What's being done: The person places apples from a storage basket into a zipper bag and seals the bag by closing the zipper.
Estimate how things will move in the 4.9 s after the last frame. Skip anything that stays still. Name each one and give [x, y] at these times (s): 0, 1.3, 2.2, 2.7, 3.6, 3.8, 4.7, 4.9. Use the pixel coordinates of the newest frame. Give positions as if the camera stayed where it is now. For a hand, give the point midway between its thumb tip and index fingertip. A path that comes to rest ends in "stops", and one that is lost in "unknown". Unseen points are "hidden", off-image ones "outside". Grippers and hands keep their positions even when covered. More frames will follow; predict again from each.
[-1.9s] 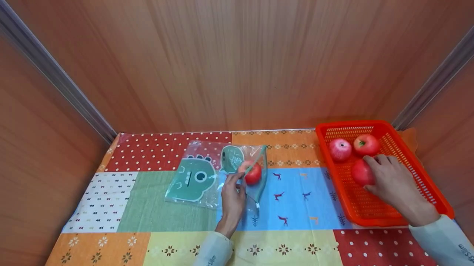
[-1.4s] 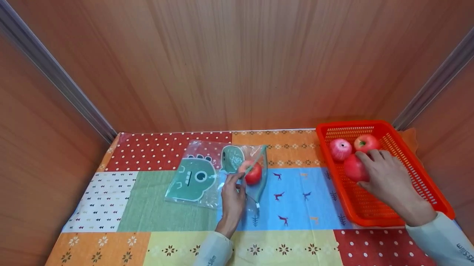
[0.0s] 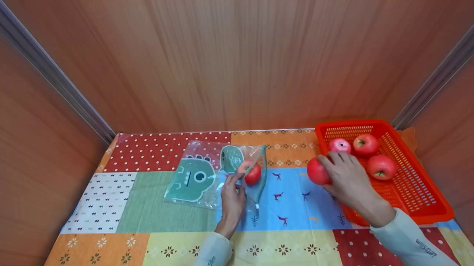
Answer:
red apple with pale top: [250, 172] [250, 172] [250, 172] [250, 172] [245, 170] [244, 170] [238, 168] [236, 167]
deep red apple: [319, 171] [290, 179] [276, 178] [268, 177] [264, 175] [262, 175] [256, 175] [255, 175]
right hand: [319, 173] [288, 182] [272, 179] [265, 179] [261, 176] [260, 175] [252, 174] [251, 175]

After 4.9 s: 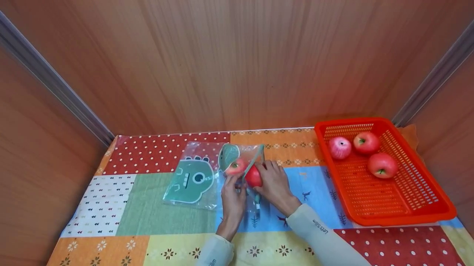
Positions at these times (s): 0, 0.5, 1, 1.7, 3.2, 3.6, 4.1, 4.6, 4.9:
deep red apple: [254, 176] [252, 178] [251, 178] [249, 179] stops
right hand: [250, 176] [247, 177] [245, 177] [242, 178] [282, 176] [302, 172] [323, 166] [344, 162] [352, 161]

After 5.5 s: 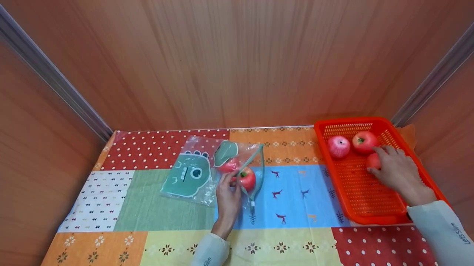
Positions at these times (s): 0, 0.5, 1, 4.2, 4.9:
red-yellow apple: [379, 163] [378, 164] [377, 165] [366, 175] [362, 167]
right hand: [368, 162] [373, 164] [374, 167] [351, 177] [351, 169]

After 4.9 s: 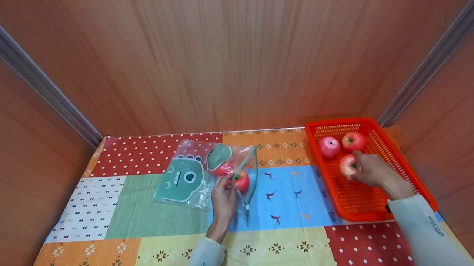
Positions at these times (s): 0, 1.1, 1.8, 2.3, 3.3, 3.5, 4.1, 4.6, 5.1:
deep red apple: [239, 181] [239, 181] [239, 181] [239, 181] [239, 181] [239, 181] [239, 181] [238, 181] [230, 178]
red-yellow apple: [352, 166] [327, 161] [304, 170] [289, 179] [268, 185] [266, 185] [259, 184] [258, 184] [253, 183]
right hand: [342, 169] [325, 163] [302, 175] [286, 182] [265, 187] [262, 186] [255, 185] [254, 184] [248, 183]

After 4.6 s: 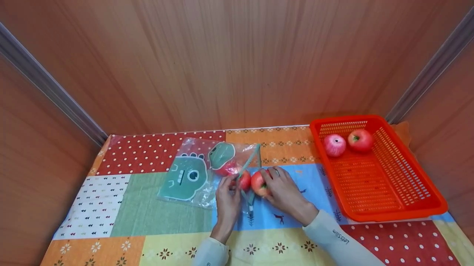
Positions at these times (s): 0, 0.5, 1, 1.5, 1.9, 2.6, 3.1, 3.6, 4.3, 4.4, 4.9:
deep red apple: [241, 180] [233, 176] [226, 177] [223, 178] [220, 178] stops
red-yellow apple: [261, 183] [256, 182] [251, 181] [250, 182] [250, 181] [247, 179] [245, 176] [244, 172] stops
right hand: [257, 183] [251, 182] [246, 182] [243, 180] [242, 180] [241, 177] [243, 176] [249, 176] [267, 173] [270, 172] [286, 166]

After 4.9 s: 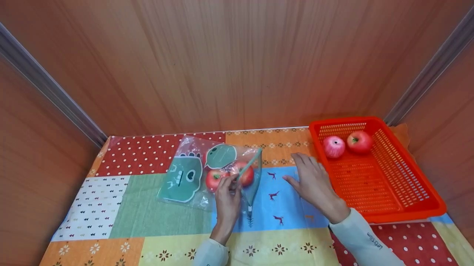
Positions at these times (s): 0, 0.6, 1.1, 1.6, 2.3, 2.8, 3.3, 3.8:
right hand: [285, 167] [305, 161] [324, 154] [333, 152] [331, 150] stops

